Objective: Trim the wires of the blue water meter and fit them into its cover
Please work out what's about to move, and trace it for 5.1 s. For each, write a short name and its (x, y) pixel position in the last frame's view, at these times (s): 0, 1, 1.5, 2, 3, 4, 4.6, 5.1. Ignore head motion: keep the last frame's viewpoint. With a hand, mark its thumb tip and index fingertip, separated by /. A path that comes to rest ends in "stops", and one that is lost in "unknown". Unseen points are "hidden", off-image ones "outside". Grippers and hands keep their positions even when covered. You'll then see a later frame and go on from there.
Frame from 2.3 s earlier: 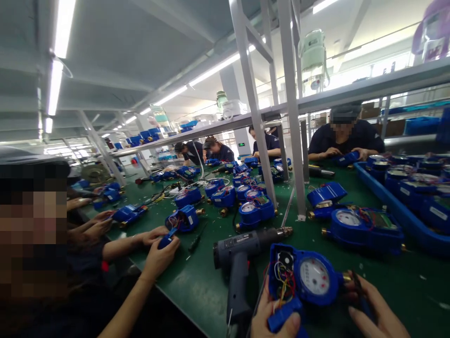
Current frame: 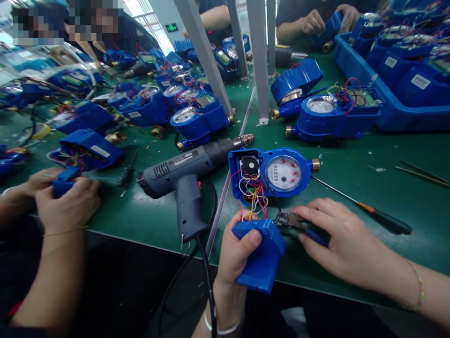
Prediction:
blue plastic meter cover: (260, 253) (255, 239) (258, 246) (259, 248) (260, 251) (257, 249) (262, 242) (260, 245)
blue-handled wire cutters: (297, 223) (308, 218) stops
brass tweezers: (425, 175) (413, 166) (292, 253) (288, 238) (289, 241) (287, 239) (315, 232) (289, 220)
left hand: (257, 234)/(254, 222) (254, 224)/(246, 204) (260, 231)/(250, 218) (262, 235)/(252, 222) (265, 239)/(254, 225) (260, 236)/(252, 221) (268, 227)/(253, 215) (266, 230)/(255, 218)
right hand: (304, 236)/(290, 218) (411, 167)/(422, 155) (303, 265)/(289, 243) (293, 248)/(284, 245) (284, 248)/(282, 261) (277, 244)/(273, 249) (324, 241)/(316, 230) (275, 230)/(279, 215)

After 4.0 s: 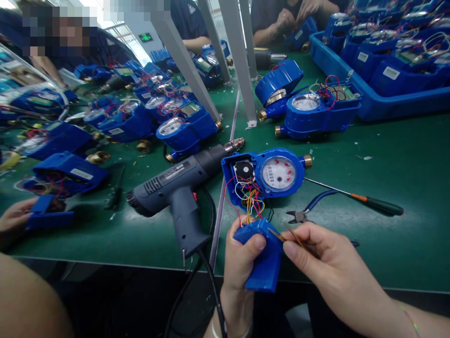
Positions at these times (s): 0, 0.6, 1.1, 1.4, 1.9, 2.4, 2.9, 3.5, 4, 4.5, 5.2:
blue plastic meter cover: (262, 253) (266, 246) (264, 249) (264, 249) (267, 244) stops
blue-handled wire cutters: (307, 215) (307, 215) (307, 215) (307, 215) (307, 215) (309, 218) (305, 227) (298, 227) stops
brass tweezers: (290, 239) (315, 228) (289, 221) (290, 219) (375, 159) (384, 181) stops
left hand: (262, 240)/(253, 226) (269, 230)/(253, 219) (268, 233)/(255, 223) (269, 232)/(256, 225) (274, 229)/(257, 218) (272, 227)/(256, 218) (268, 227)/(254, 219) stops
right hand: (280, 246)/(277, 251) (325, 235)/(316, 226) (277, 232)/(278, 216) (273, 230)/(280, 221) (384, 164)/(381, 156) (310, 236)/(309, 200) (312, 244)/(317, 210) (303, 241)/(309, 210) (303, 241)/(309, 212) (303, 246)/(302, 212) (305, 243)/(293, 210)

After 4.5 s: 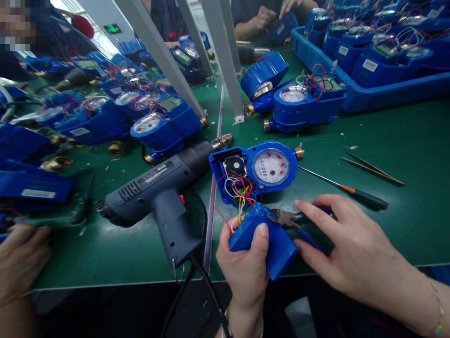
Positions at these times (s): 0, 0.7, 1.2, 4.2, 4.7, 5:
right hand: (302, 239)/(298, 205) (303, 237)/(289, 203) (303, 236)/(291, 209) unknown

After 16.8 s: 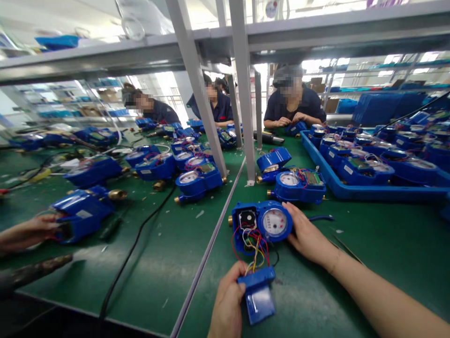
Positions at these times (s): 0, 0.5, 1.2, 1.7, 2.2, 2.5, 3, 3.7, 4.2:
blue plastic meter cover: (258, 294) (259, 300) (253, 295) (257, 294) (258, 296) (258, 292) (258, 287) (269, 292) (274, 291)
left hand: (247, 284)/(252, 287) (247, 287)/(251, 286) (242, 279)/(242, 263) (250, 291)/(250, 268) (254, 294)/(253, 271) (255, 291)/(253, 270) (251, 300)/(254, 265) (263, 308)/(255, 263) (266, 309)/(254, 265)
right hand: (292, 233)/(283, 208) (291, 233)/(283, 208) (293, 240)/(286, 233) (277, 262)/(274, 259) (274, 269)/(276, 252) (275, 261)/(278, 244) (281, 244)/(280, 234) (274, 266)/(274, 243) (279, 264)/(278, 242)

